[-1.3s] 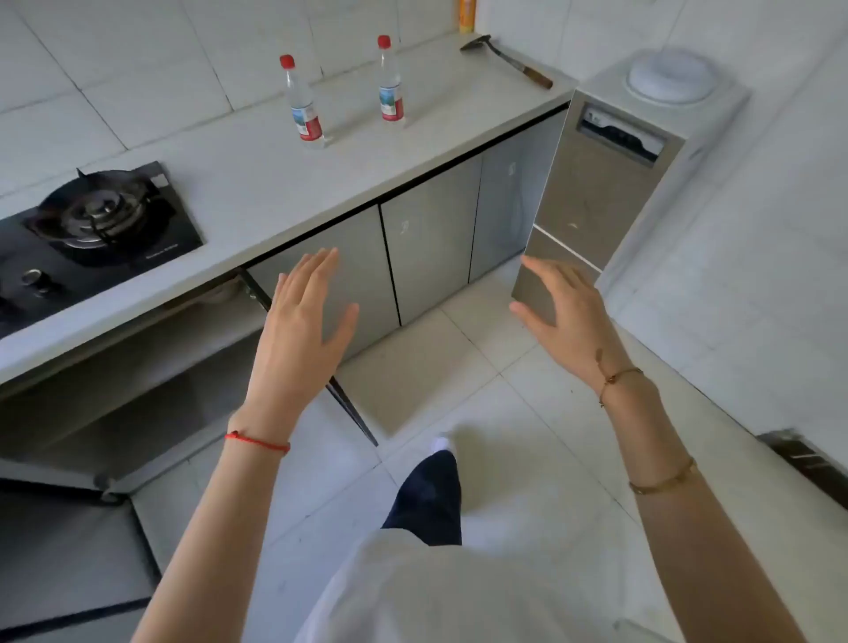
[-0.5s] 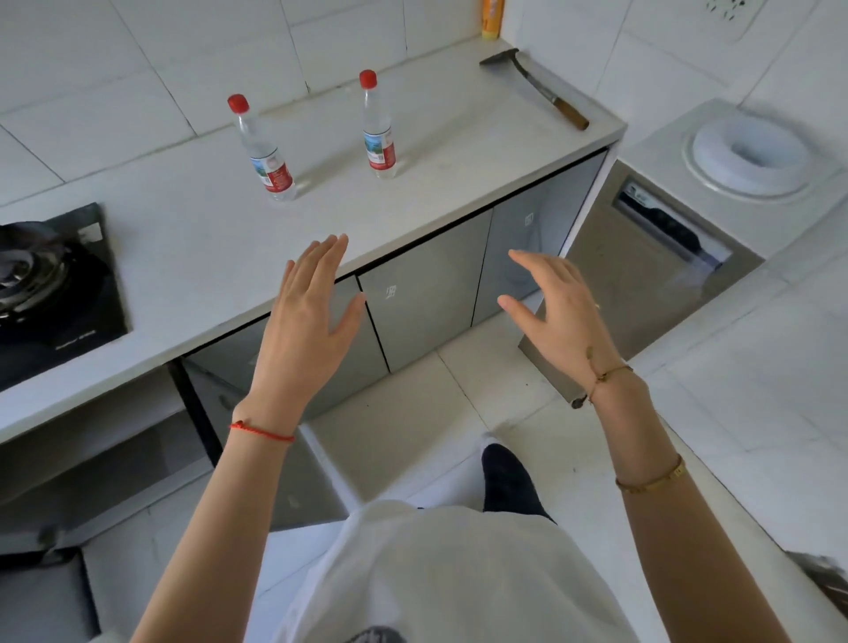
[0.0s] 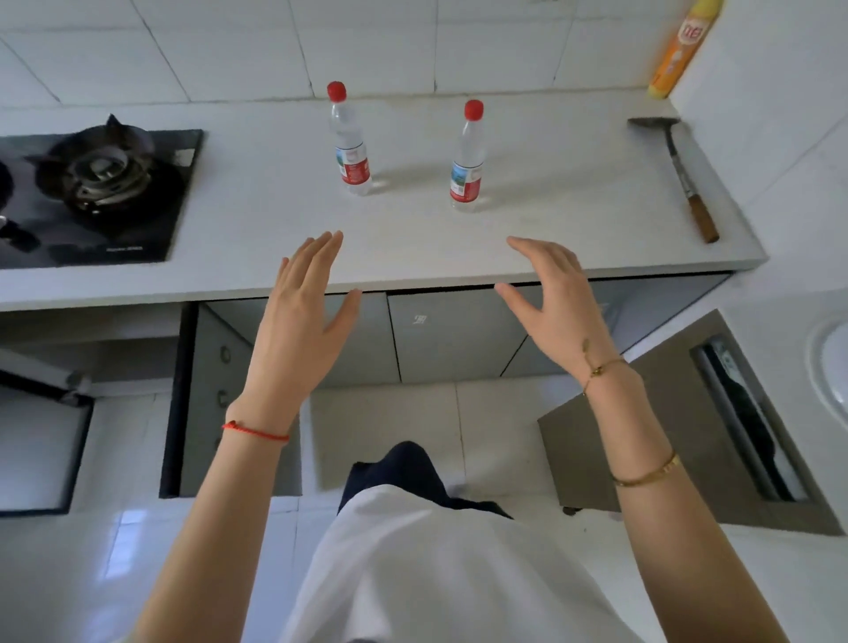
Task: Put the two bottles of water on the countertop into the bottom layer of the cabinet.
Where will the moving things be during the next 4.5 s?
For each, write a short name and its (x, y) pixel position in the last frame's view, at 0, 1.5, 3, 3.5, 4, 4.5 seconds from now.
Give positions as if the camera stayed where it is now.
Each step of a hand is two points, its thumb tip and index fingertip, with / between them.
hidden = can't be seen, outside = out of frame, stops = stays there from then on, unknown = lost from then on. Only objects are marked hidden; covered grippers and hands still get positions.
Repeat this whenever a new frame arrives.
red-capped water bottle with red label: (348, 143) (348, 143) (280, 237) (119, 465) outside outside
red-capped water bottle with red and blue label: (468, 160) (468, 160) (368, 198) (203, 353) outside outside
left hand: (353, 289)/(336, 234) (338, 90)/(326, 50) (261, 201)/(248, 178) (66, 459)/(15, 451) outside outside
right hand: (502, 282)/(512, 241) (461, 99)/(468, 67) (359, 161)/(343, 146) (169, 340)/(132, 326) outside outside

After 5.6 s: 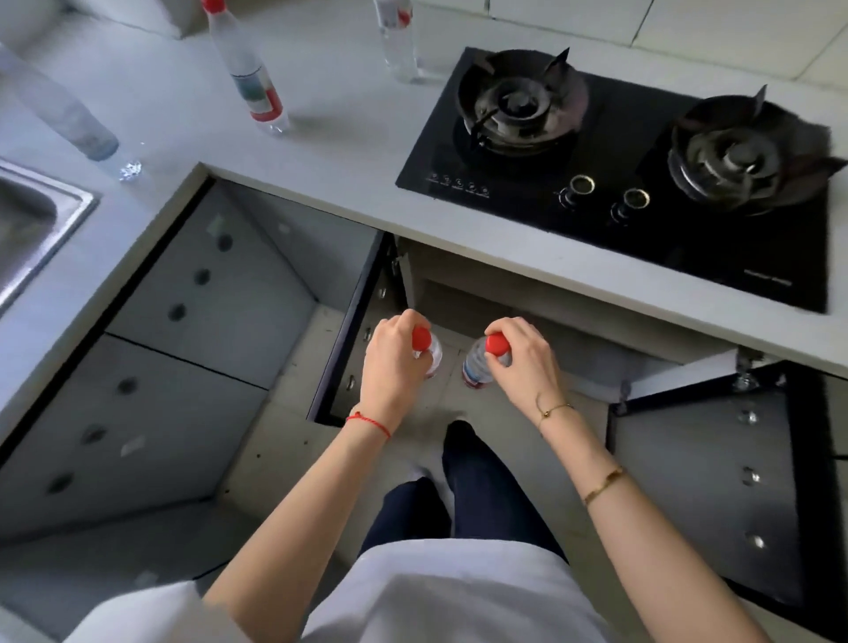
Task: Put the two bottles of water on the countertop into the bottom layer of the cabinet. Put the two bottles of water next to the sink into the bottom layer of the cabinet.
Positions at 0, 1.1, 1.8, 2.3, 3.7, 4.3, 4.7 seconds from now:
red-capped water bottle with red label: (427, 351) (439, 309) (439, 312) (439, 303) hidden hidden hidden
red-capped water bottle with red and blue label: (482, 361) (457, 318) (455, 316) (457, 307) hidden hidden hidden
left hand: (420, 352)/(423, 332) (440, 304)/(442, 297) (438, 309)/(440, 297) (433, 309)/(436, 294) (158, 617)/(93, 585) outside outside
right hand: (492, 355)/(490, 337) (461, 314)/(460, 306) (456, 315)/(459, 300) (465, 319)/(472, 300) (356, 458)/(335, 400) (43, 554)/outside outside

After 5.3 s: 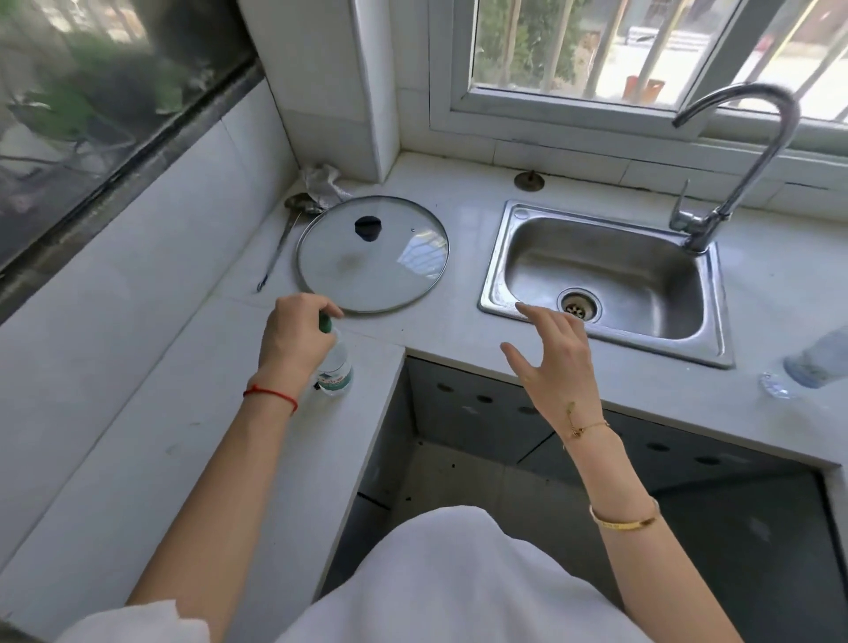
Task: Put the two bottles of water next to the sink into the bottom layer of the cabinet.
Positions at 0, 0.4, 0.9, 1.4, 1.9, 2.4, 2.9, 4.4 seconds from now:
green-capped water bottle: (331, 357) (475, 325) (746, 302) (785, 312) (761, 354) (753, 563) outside outside
clear water bottle with pale cap and bluish label: (812, 366) (812, 366) (812, 366) (838, 364) (806, 436) outside outside outside
left hand: (319, 334)/(337, 314) (494, 292)/(513, 274) (780, 270)/(813, 251) (828, 281)/outside (802, 327)/outside (812, 562)/outside outside outside
right hand: (506, 345)/(519, 308) (630, 342)/(656, 310) outside outside outside outside outside outside

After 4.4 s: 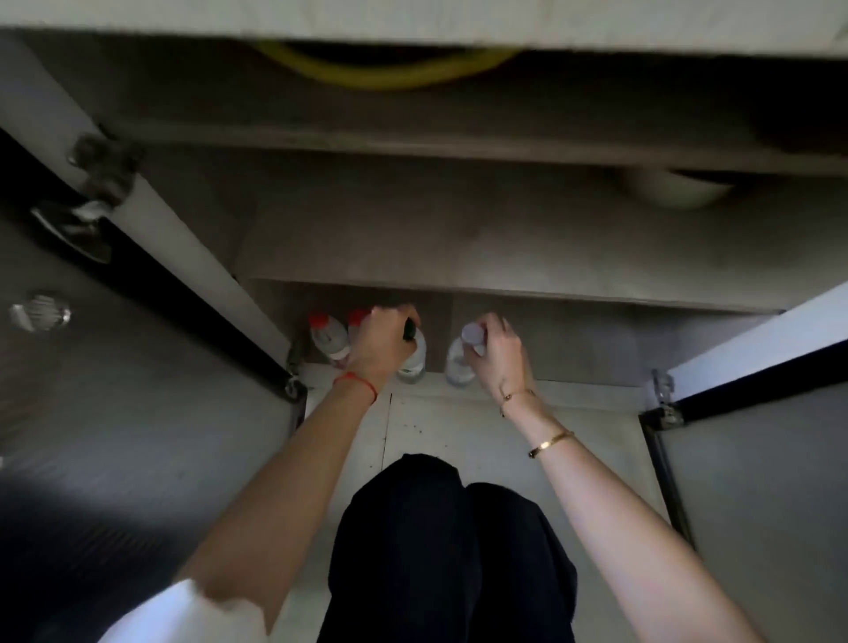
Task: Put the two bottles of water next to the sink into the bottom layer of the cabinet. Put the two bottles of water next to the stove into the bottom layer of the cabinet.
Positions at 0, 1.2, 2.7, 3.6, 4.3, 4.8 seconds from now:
green-capped water bottle: (412, 351) (427, 337) stops
left hand: (409, 340)/(418, 325) (407, 337)/(404, 312) unknown
right hand: (470, 349)/(478, 331) (494, 346)/(505, 312) unknown

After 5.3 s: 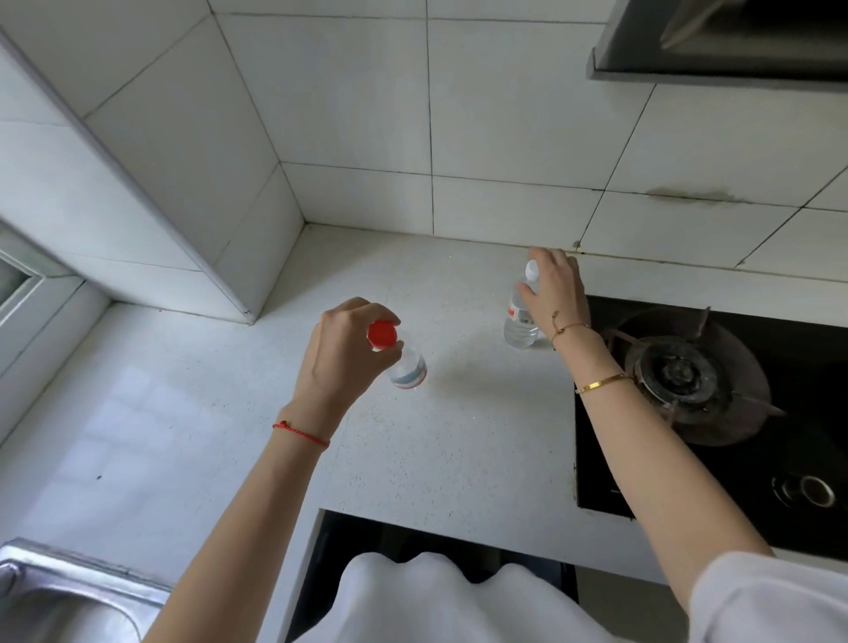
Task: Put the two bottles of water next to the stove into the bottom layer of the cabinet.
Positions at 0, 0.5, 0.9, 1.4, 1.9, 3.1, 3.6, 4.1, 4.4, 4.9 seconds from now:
red-capped water bottle with teal and red label: (400, 358) (408, 401) (392, 538) outside outside outside (728, 600) (686, 572) (683, 570) (694, 595)
white-capped water bottle with red and white label: (523, 309) (523, 352) (525, 560) outside outside outside (751, 600) (707, 571) (704, 569) (716, 595)
left hand: (398, 345)/(395, 323) (412, 389)/(411, 360) (393, 543)/(401, 509) outside outside outside (738, 603)/(735, 589) (694, 567)/(691, 559) (693, 566)/(688, 553) (696, 591)/(691, 566)
right hand: (528, 283)/(532, 261) (540, 338)/(537, 316) (535, 569)/(539, 537) outside outside outside (772, 608)/(766, 592) (720, 571)/(718, 561) (714, 564)/(714, 555) (718, 590)/(718, 570)

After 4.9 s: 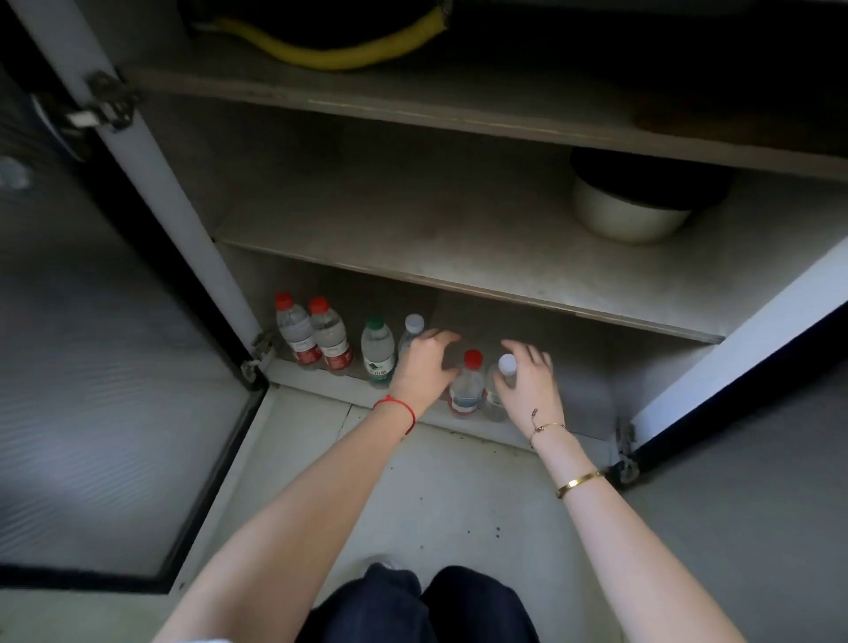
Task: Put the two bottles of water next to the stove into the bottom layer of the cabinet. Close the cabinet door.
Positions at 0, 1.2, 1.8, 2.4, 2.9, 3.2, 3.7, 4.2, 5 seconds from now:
white-capped water bottle with red and white label: (498, 387) (499, 411) stops
grey cabinet door with black frame: (106, 371) (106, 371) outside (169, 327) (246, 275) (246, 256) (240, 254) (191, 280) (191, 280)
grey cabinet door with black frame: (755, 491) (755, 491) (755, 491) (755, 491) (755, 491) (755, 491) (755, 491) (755, 491) outside
left hand: (459, 369)/(458, 334) outside outside (205, 444)/(163, 375) (391, 312)/(377, 236) (405, 292)/(391, 211) (403, 300)/(397, 214) (420, 362)/(435, 280) unknown
right hand: (497, 373)/(503, 345) outside unknown

